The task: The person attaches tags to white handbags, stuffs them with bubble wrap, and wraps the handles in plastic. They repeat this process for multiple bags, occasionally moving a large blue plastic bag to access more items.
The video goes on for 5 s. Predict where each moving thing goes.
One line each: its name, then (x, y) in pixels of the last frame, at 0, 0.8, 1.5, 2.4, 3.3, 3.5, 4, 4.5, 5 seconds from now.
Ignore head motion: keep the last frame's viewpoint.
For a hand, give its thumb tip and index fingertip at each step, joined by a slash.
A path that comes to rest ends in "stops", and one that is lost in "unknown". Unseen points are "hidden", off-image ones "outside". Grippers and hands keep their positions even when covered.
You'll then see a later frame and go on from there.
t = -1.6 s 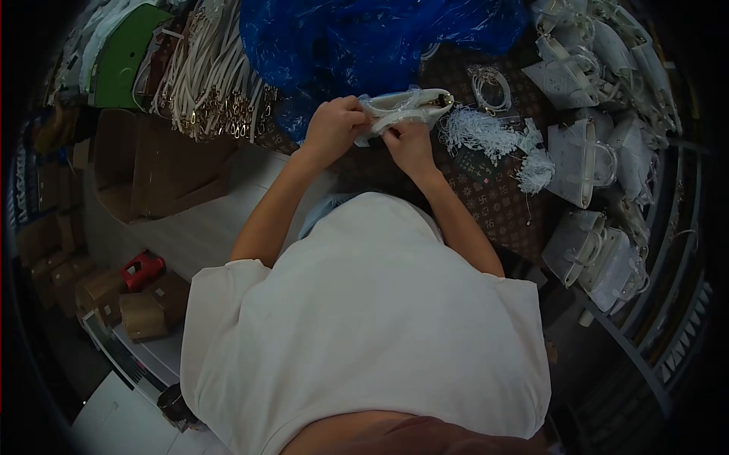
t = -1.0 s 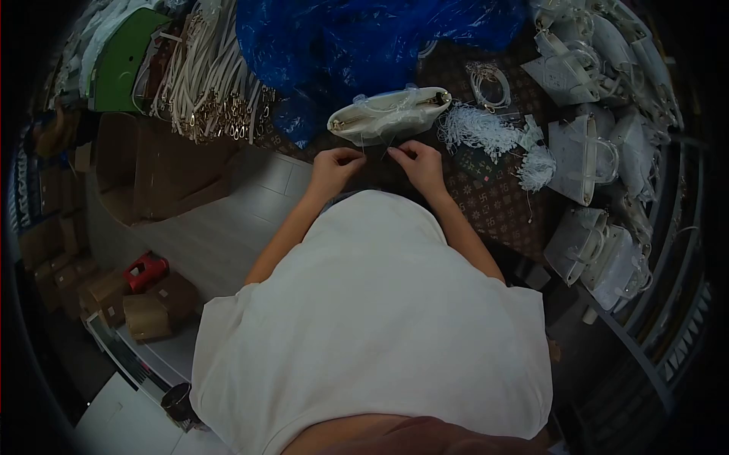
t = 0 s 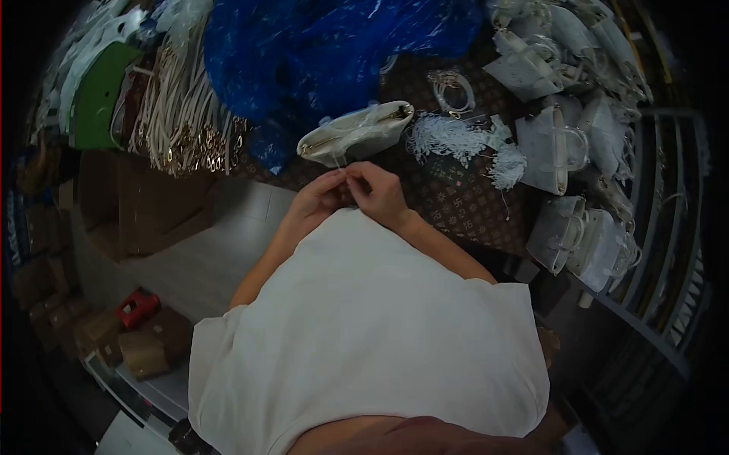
white embossed handbag: (355, 134) (359, 133) (584, 94) stops
white embossed handbag: hidden outside outside outside (292, 47) (331, 85) (384, 125) (390, 128) (399, 133)
large blue plastic bag: (319, 57) (319, 57) (319, 57) (330, 15) (341, 53) stops
left hand: (342, 174)/(349, 172) (294, 171)/(294, 169) (295, 126)/(297, 127) outside (268, 99)/(293, 111) (297, 114)/(310, 106) (335, 135)/(344, 113) (332, 140)/(333, 116) (350, 151)/(353, 113)
right hand: (354, 176)/(351, 169) (382, 137)/(388, 130) (604, 114)/(602, 124) (345, 117)/(348, 98) (340, 50)/(345, 37) (388, 112)/(388, 99) (384, 184)/(388, 160) (394, 167)/(392, 156) (385, 182)/(380, 176)

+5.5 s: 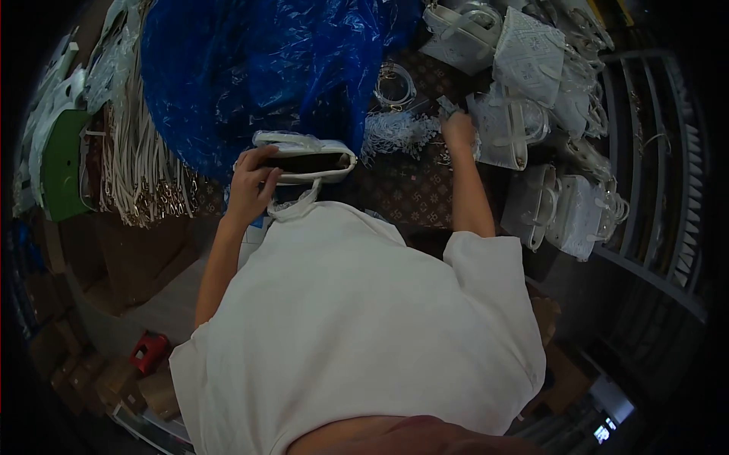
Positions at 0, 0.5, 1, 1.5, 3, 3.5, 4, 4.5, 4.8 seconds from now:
bubble wrap sheet: (112, 63) (112, 63) (112, 63) (112, 63) (112, 63) (112, 63) (117, 70) (124, 189) (213, 148)
left hand: (277, 175)/(278, 165) (285, 187)/(284, 152) (294, 194)/(288, 150) (295, 192)/(287, 146) (293, 192)/(285, 148) (143, 110)/(146, 109) (130, 101)/(131, 96) (101, 227)/(120, 193) (179, 181)/(186, 170)
right hand: (448, 118)/(456, 118) (455, 127)/(457, 120) (405, 81)/(417, 78) (426, 88)/(431, 78) (312, 182)/(302, 173) (289, 177)/(290, 170) (259, 102)/(257, 98) (170, 160)/(172, 138) (254, 127)/(260, 97)

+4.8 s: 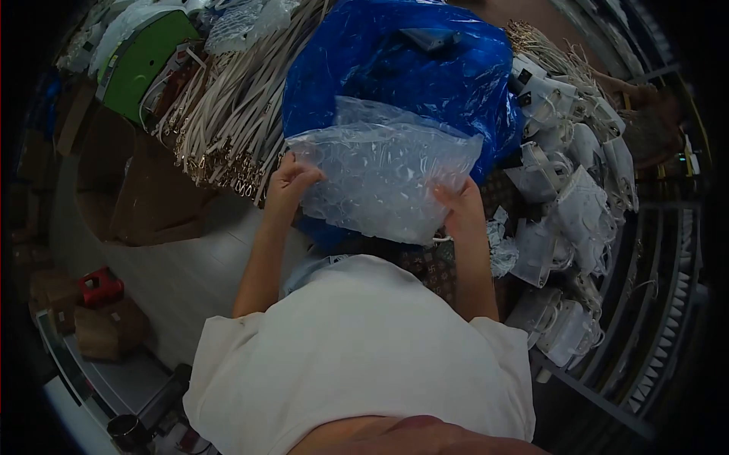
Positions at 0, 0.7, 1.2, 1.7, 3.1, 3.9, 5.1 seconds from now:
white embossed handbag: (403, 227) (403, 227) (403, 227) (400, 234) (390, 204) (377, 213) (393, 220)
bubble wrap sheet: (382, 176) (426, 184) (474, 183) (441, 233) hidden hidden hidden
left hand: (314, 176)/(319, 169) (367, 178)/(358, 169) (432, 208)/(451, 200) (382, 235)/(399, 184) (359, 244)/(362, 242) (347, 239)/(344, 235) (348, 234)/(354, 235)
right hand: (434, 187)/(436, 164) (449, 178)/(476, 170) (452, 202)/(492, 174) (462, 239)/(467, 215) (392, 216)/(387, 211) (359, 226)/(351, 219) (358, 225)/(362, 227)

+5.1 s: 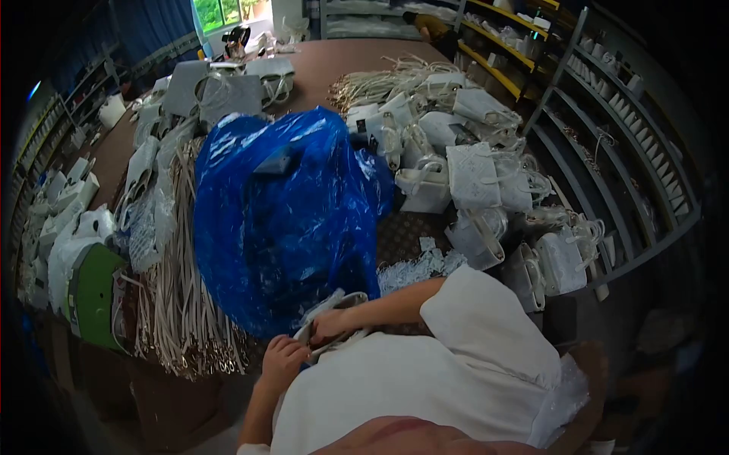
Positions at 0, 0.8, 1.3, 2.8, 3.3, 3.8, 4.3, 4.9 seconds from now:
white embossed handbag: (330, 322) (316, 322) (332, 315) (336, 310) (330, 295) stops
white tag string: hidden hidden hidden hidden hidden hidden (460, 288) (451, 302)
left hand: (303, 354)/(306, 352) (320, 360)/(318, 356) (323, 353)/(322, 349) (333, 345)/(329, 340) (339, 339)/(333, 327) (393, 317)/(397, 304) (415, 306)/(414, 298) (417, 298)/(414, 295)
right hand: (310, 343)/(316, 341) (321, 294)/(330, 292) (330, 333)/(329, 330) (335, 275)/(332, 270) (414, 301)/(418, 289) (439, 301)/(439, 295) (456, 292)/(459, 291) (447, 305)/(451, 303)

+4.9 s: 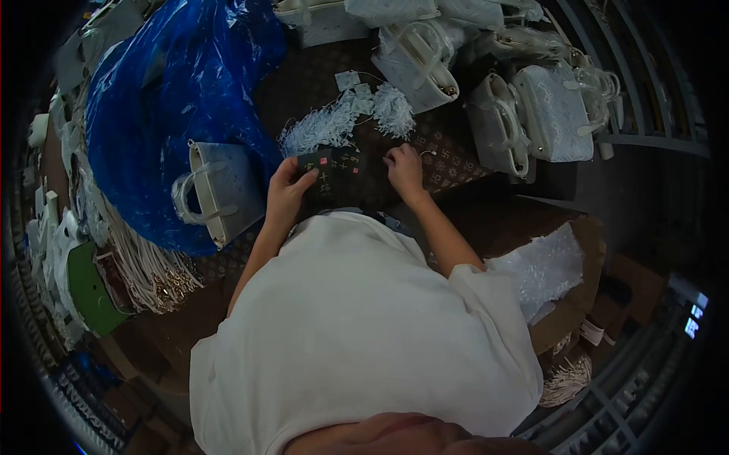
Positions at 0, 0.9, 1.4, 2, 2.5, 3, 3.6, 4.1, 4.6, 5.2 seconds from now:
dark hang tag: (313, 167) (307, 186) (320, 197) (311, 181) hidden hidden hidden (249, 206) stops
white tag string: (392, 155) (328, 173) (346, 186) (330, 185) (263, 215) (211, 211) (237, 219) (242, 224) stops
left hand: (316, 172)/(312, 168) (319, 189)/(322, 177) (328, 187)/(333, 180) (315, 181)/(314, 183) (247, 227)/(246, 225) (213, 223)/(211, 218) (239, 243)/(238, 240) (247, 238)/(252, 235) (245, 232)/(251, 230) (247, 230)/(252, 229)
right hand: (386, 160)/(392, 156) (334, 179)/(339, 177) (342, 193)/(355, 190) (344, 191)/(345, 175) (276, 214)/(274, 212) (212, 210)/(213, 206) (243, 208)/(250, 203) (262, 228)/(255, 220) (254, 236)/(248, 229) (254, 234)/(251, 228)

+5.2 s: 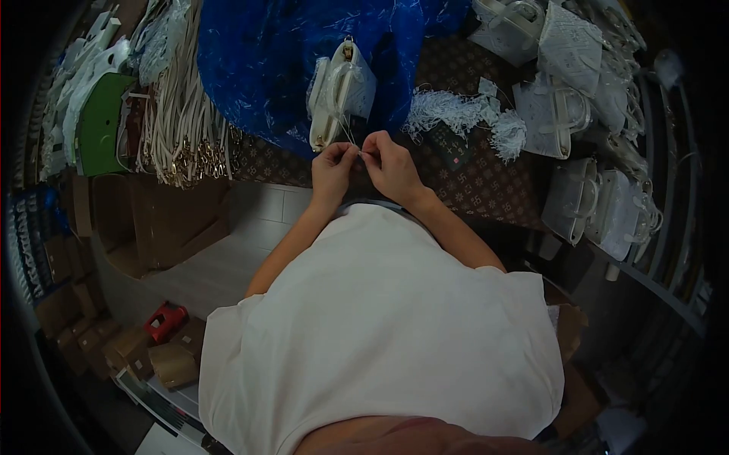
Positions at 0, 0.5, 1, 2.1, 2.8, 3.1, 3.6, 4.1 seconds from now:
white embossed handbag: (343, 96) (343, 96) (345, 92) (636, 60) (636, 72) (636, 72) (636, 72) hidden
large blue plastic bag: (310, 55) (310, 55) (310, 55) (310, 55) (310, 55) (310, 55) (310, 55) (326, 11)
bundle of clear plastic wrappers: hidden hidden hidden hidden hidden hidden (541, 451) (554, 339)
left hand: (355, 146)/(358, 149) (350, 143)/(358, 139) (301, 137)/(295, 123) (329, 126)/(325, 107) (322, 113)/(321, 96) (320, 96)/(322, 79) (308, 100)/(314, 82) (370, 106)/(384, 89)
right hand: (366, 154)/(371, 146) (364, 149)/(367, 142) (331, 128)/(361, 117) (634, 82)/(631, 70) (588, 253)/(589, 245) (548, 340)/(550, 337) (517, 406)/(508, 421) (543, 338)/(550, 331)

